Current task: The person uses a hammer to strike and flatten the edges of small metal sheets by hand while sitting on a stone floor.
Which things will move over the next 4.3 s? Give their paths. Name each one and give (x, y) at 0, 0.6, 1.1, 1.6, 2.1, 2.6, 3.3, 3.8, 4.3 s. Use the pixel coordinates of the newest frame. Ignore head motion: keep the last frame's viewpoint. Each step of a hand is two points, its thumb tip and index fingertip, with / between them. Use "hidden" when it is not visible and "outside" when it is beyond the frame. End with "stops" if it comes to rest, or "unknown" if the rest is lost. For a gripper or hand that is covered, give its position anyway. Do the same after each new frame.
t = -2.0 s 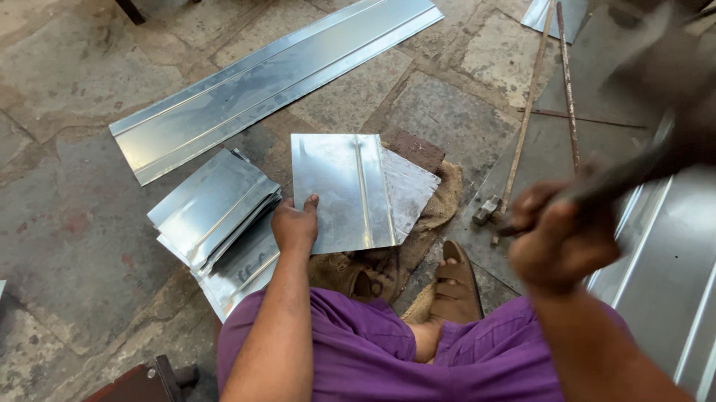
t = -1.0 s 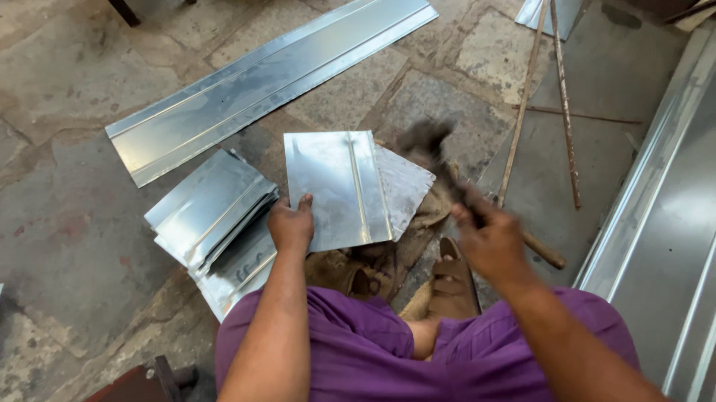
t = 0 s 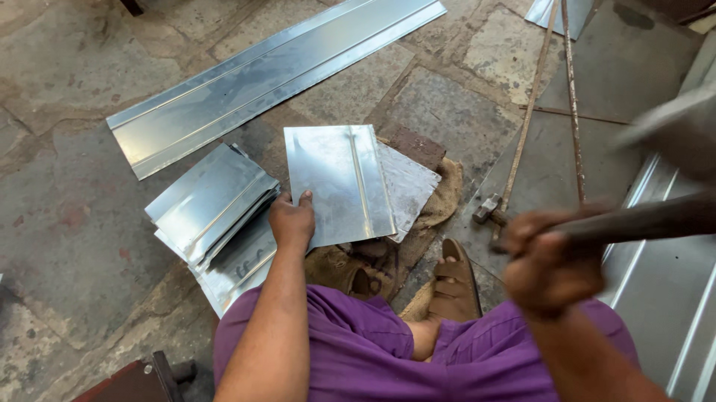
small rectangular metal sheet: (339, 184) (333, 182) (331, 180) (332, 180) (328, 176) (335, 183) (345, 185) (349, 191) (353, 196)
ball-peen hammer with dark handle: (654, 219) (629, 202) (497, 142) (430, 212) (423, 233) (438, 227) (449, 208) (440, 197) (436, 194)
right hand: (550, 245)/(556, 216) (525, 239)/(536, 215) (497, 207)/(515, 168) (447, 254)/(451, 231) (443, 267)/(443, 240) (448, 259)/(455, 230) (452, 244)/(460, 218) (437, 222)/(444, 198) (441, 217)/(447, 195)

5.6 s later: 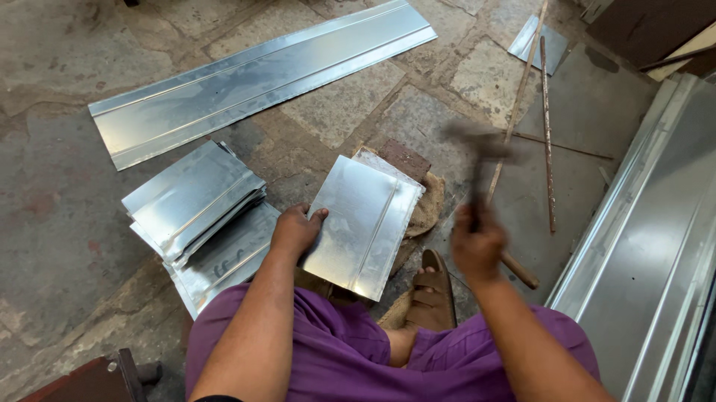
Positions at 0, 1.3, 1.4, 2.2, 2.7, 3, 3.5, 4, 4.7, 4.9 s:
small rectangular metal sheet: (360, 227) (358, 227) (360, 221) (358, 211) (357, 208) (361, 209) (357, 206) (356, 203) stops
ball-peen hammer with dark handle: (478, 181) (427, 200) (442, 176) (527, 113) (435, 178) (586, 161) (542, 121) (430, 197) (465, 181) (614, 194)
right hand: (459, 204)/(463, 193) (435, 221)/(443, 198) (448, 212)/(456, 189) (503, 180)/(509, 167) (438, 212)/(446, 191) (531, 213)/(536, 186) (525, 181)/(531, 167) (440, 231)/(454, 207) (465, 228)/(471, 212) (564, 228)/(561, 210)

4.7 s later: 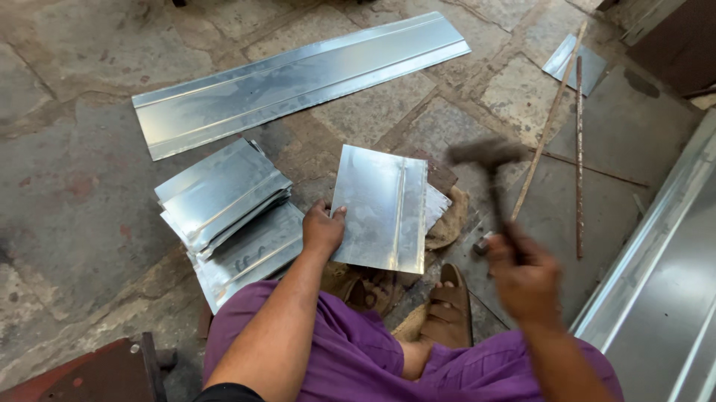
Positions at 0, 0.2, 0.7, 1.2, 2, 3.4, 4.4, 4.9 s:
ball-peen hammer with dark handle: (497, 197) (659, 225) (485, 202) (440, 237) (432, 273) (485, 283) (505, 153) (444, 208)
left hand: (344, 207)/(334, 209) (347, 205)/(337, 207) (343, 205)/(333, 205) (342, 202)/(332, 204) (341, 204)/(333, 206) (340, 215)/(313, 214) (347, 210)/(319, 220) (346, 208)/(319, 221)
right hand: (493, 244)/(500, 229) (601, 253)/(598, 235) (496, 249)/(506, 222) (450, 274)/(454, 266) (446, 300)/(451, 281) (477, 291)/(474, 295) (497, 196)/(511, 180) (444, 233)/(453, 208)

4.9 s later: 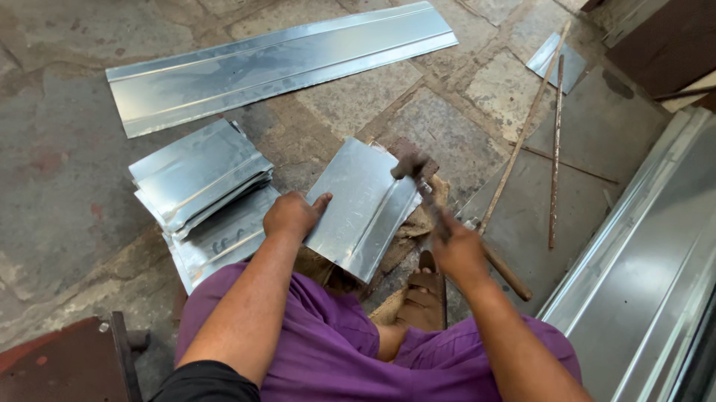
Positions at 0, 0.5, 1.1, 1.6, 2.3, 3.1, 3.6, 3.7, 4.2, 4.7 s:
ball-peen hammer with dark handle: (430, 199) (579, 200) (638, 215) (656, 184) (561, 123) (634, 185) (542, 129) (639, 173) (493, 154) (425, 213)
left hand: (331, 196)/(302, 207) (332, 198)/(301, 200) (333, 196)/(302, 199) (331, 195)/(304, 202) (332, 192)/(306, 201) (345, 200)/(312, 198) (345, 194)/(313, 194) (345, 194)/(312, 197) stops
right hand: (428, 224)/(438, 199) (491, 213)/(517, 195) (524, 221)/(529, 215) (650, 177)/(620, 185) (545, 149)/(547, 148) (618, 181)/(608, 176) (516, 167)/(531, 150) (597, 179)/(620, 149) (489, 184)/(498, 186) (427, 232)/(439, 207)

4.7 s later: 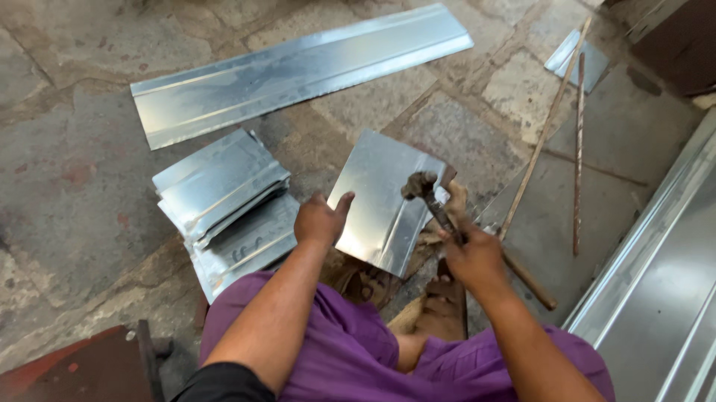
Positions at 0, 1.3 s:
right hand: (441, 232)/(453, 206) (430, 235)/(436, 216)

